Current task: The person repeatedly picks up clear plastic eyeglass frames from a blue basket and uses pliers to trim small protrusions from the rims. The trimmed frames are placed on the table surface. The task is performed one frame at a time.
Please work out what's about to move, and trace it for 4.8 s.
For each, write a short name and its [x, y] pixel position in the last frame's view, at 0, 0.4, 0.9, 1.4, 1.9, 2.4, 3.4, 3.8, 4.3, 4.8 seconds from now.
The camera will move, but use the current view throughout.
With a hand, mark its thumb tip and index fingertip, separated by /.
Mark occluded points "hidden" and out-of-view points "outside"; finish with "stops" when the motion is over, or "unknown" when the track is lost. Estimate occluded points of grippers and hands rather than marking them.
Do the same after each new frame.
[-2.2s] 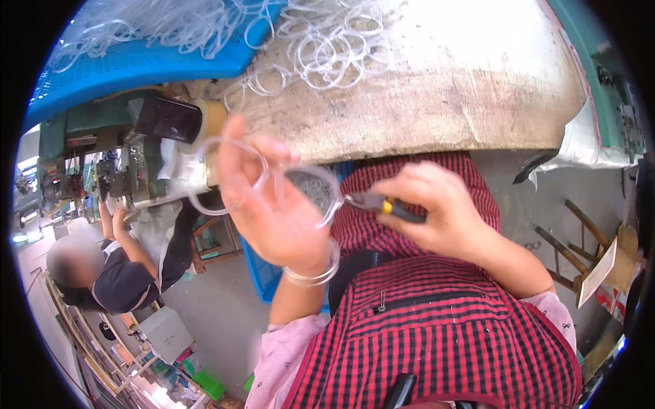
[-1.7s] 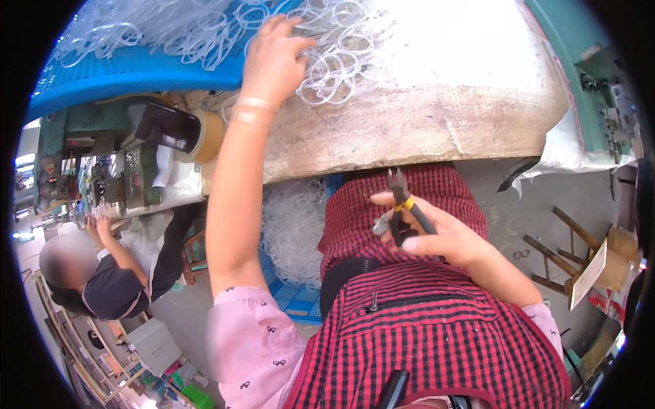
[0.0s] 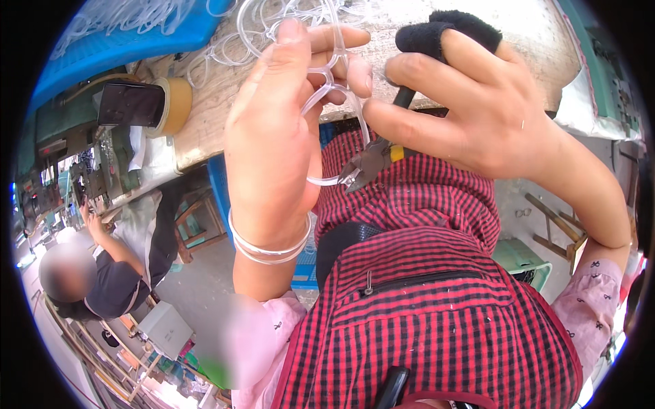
black and yellow cutting pliers: [391, 153] [399, 156] [419, 139] [362, 170] [396, 163] [436, 153] [410, 165] [407, 152] [374, 162] [432, 129]
clear plastic eyeglass frame: [327, 80] [300, 81] [238, 102] [243, 145] hidden hidden hidden hidden hidden hidden
clear plastic eyeglass frame: hidden hidden hidden hidden hidden [306, 62] [328, 76] [280, 79] [255, 120] hidden
left hand: [282, 20]/[351, 31] [239, 41]/[314, 33] [170, 113]/[229, 53] [203, 143]/[226, 95] outside [262, 23]/[337, 29] [253, 26]/[357, 30] [188, 68]/[289, 30] [176, 165]/[251, 64] [267, 43]/[262, 27]
right hand: [417, 126]/[383, 111] [423, 149]/[393, 124] [399, 177]/[389, 138] [376, 180]/[363, 154] [396, 205]/[387, 153] [439, 166]/[422, 125] [437, 160]/[413, 135] [427, 160]/[401, 119] [390, 181]/[374, 157] [432, 156]/[404, 132]

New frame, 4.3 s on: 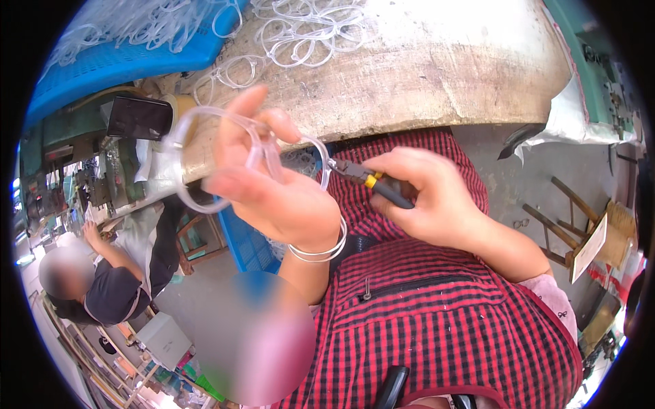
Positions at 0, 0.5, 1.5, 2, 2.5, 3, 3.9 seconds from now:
black and yellow cutting pliers: [368, 180] [422, 147] [393, 174] [392, 170] [388, 173] [453, 130] [417, 25]
clear plastic eyeglass frame: hidden hidden [335, 108] [334, 102] [268, 108] hidden hidden
left hand: [195, 181]/[256, 90] [270, 67]/[265, 52] [264, 59]/[351, 51] [239, 57]/[343, 46] [143, 151]/[232, 36] [268, 219]/[248, 180] outside
right hand: [384, 196]/[368, 175] [423, 172]/[397, 151] [427, 161]/[378, 142] [422, 151]/[382, 132] [398, 175]/[384, 143] [443, 150]/[414, 132] [402, 44]/[384, 22]

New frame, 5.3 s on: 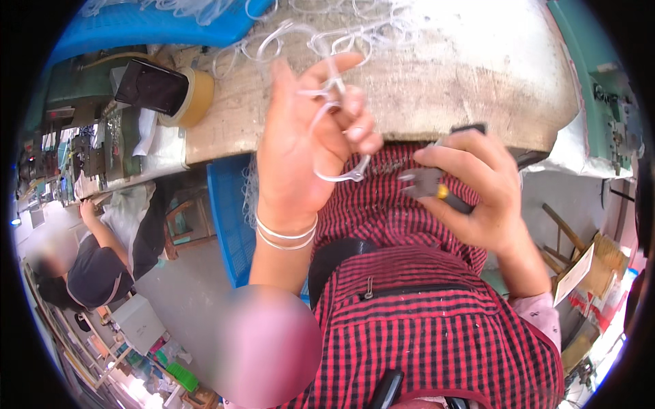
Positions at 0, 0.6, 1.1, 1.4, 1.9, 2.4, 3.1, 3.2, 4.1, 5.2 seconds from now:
black and yellow cutting pliers: [439, 186] [425, 184] [407, 178] [431, 158] [409, 137] [400, 146] [400, 184] [408, 186] [426, 181] [398, 195]
clear plastic eyeglass frame: [330, 96] [394, 117] [308, 107] [279, 129] [379, 204] [383, 208] hidden hidden hidden hidden
clear plastic eyeglass frame: [244, 49] [244, 49] [244, 49] [244, 49] [244, 49] [244, 49] [252, 53] [255, 49] [315, 134] [300, 122]
left hand: [267, 66]/[352, 58] [336, 45]/[431, 106] [216, 96]/[325, 67] [206, 143]/[276, 79] [391, 171]/[363, 100] [396, 174]/[372, 105] [244, 58]/[240, 41] [241, 50]/[238, 40] [211, 86]/[342, 72] [166, 114]/[297, 46]
right hand: [425, 192]/[421, 151] [450, 169]/[426, 154] [422, 184]/[411, 153] [408, 192]/[397, 167] [426, 156]/[406, 105] [417, 167]/[397, 116] [402, 225]/[386, 172] [409, 227]/[395, 177] [420, 192]/[405, 145] [414, 196]/[394, 168]

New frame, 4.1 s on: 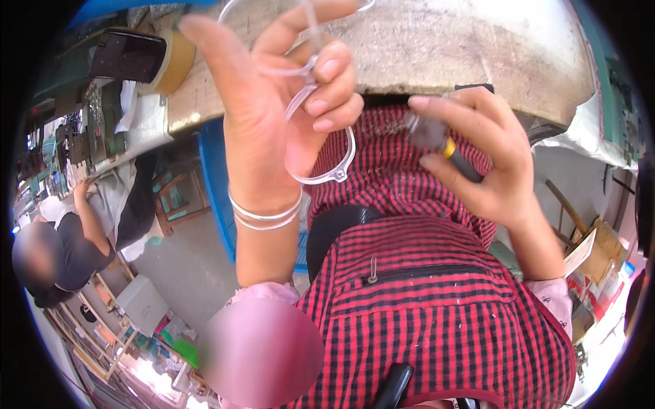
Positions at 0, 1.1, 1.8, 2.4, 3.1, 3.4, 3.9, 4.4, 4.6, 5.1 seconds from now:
black and yellow cutting pliers: [444, 143] [411, 159] [464, 141] [468, 17] [412, 65] [416, 150] [424, 137] [417, 134] [410, 131] [448, 144]
clear plastic eyeglass frame: [307, 79] [289, 60] hidden hidden hidden hidden hidden hidden hidden hidden
clear plastic eyeglass frame: hidden hidden outside outside [279, 11] [314, 31] [357, 45] [270, 42] [247, 48] hidden
left hand: [179, 37]/[342, 4] [118, 73]/outside [317, 15]/outside outside [184, 11]/outside outside outside [182, 14]/outside [142, 48]/[242, 5] [247, 181]/[234, 125]
right hand: [435, 156]/[421, 98] [428, 160]/[407, 125] [450, 167]/[438, 146] [444, 42]/[434, 11] [391, 94]/[382, 83] [446, 150]/[412, 105] [454, 110]/[416, 83] [423, 140]/[418, 107] [426, 135]/[411, 92] [430, 166]/[424, 133]

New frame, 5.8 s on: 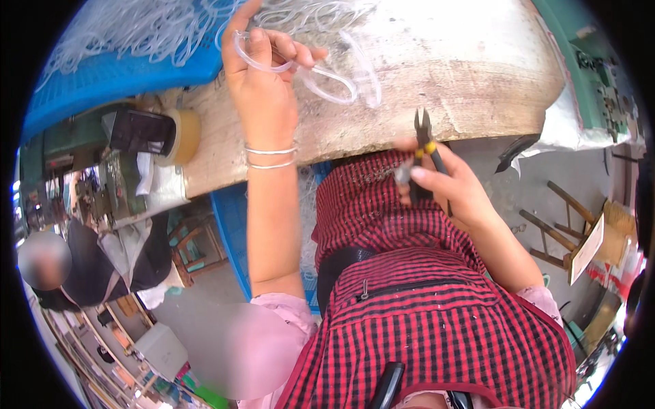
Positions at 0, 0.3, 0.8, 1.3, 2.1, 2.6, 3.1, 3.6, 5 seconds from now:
black and yellow cutting pliers: [426, 149] [369, 70] [394, 202] [377, 198] [374, 184] [412, 187] [402, 216] [390, 218] [374, 194]
clear plastic eyeglass frame: [297, 66] [277, 103] [292, 145] [328, 136] [234, 157] [283, 230] hidden hidden hidden
clear plastic eyeglass frame: [362, 70] [341, 81] [348, 90] [348, 90] [348, 90] [348, 90] [356, 76] [313, 148] [259, 206]
left hand: [263, 26]/[249, 2] [222, 67]/[260, 48] [245, 107]/[325, 100] [292, 94]/[367, 114] [163, 148]/[235, 90] [286, 251]/[268, 206] [365, 86]/[362, 73] [268, 105]/[349, 100] [217, 227]/[239, 153]
right hand: [412, 170]/[396, 145] [353, 92]/[340, 82] [408, 197]/[380, 168] [376, 149]/[368, 159] [384, 193]/[368, 162] [400, 211]/[388, 190] [403, 244]/[395, 207] [416, 215]/[381, 185] [374, 233]/[356, 220]

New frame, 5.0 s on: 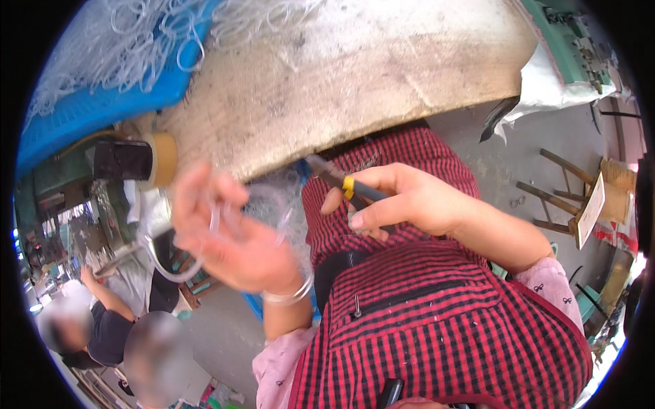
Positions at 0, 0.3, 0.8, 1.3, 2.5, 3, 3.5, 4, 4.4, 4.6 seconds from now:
black and yellow cutting pliers: [348, 185] [388, 142] [386, 165] [411, 165] [366, 180] [373, 175] [345, 183] [415, 145] [432, 84] [389, 36]
clear plastic eyeglass frame: hidden hidden hidden [314, 10] [296, 122] [245, 129] [212, 183] hidden hidden hidden
clear plastic eyeglass frame: hidden hidden hidden hidden [270, 61] [270, 61] [270, 61] [270, 61] [295, 60] [280, 81]
left hand: [183, 237]/[203, 163] [245, 237]/[213, 209] [333, 259]/[350, 241] [308, 47]/[327, 40] [210, 78]/[326, 60] [166, 139]/[228, 66] [146, 239]/[170, 127] [237, 111]/[232, 97] [280, 57]/[287, 43] [290, 105]/[274, 78]
right hand: [354, 225]/[334, 215] [380, 170]/[368, 159] [384, 192]/[370, 180] [403, 192]/[388, 179] [398, 159]/[350, 152] [385, 178]/[367, 154] [347, 202]/[327, 172] [414, 165]/[390, 153] [405, 106]/[386, 86] [366, 47]/[347, 60]

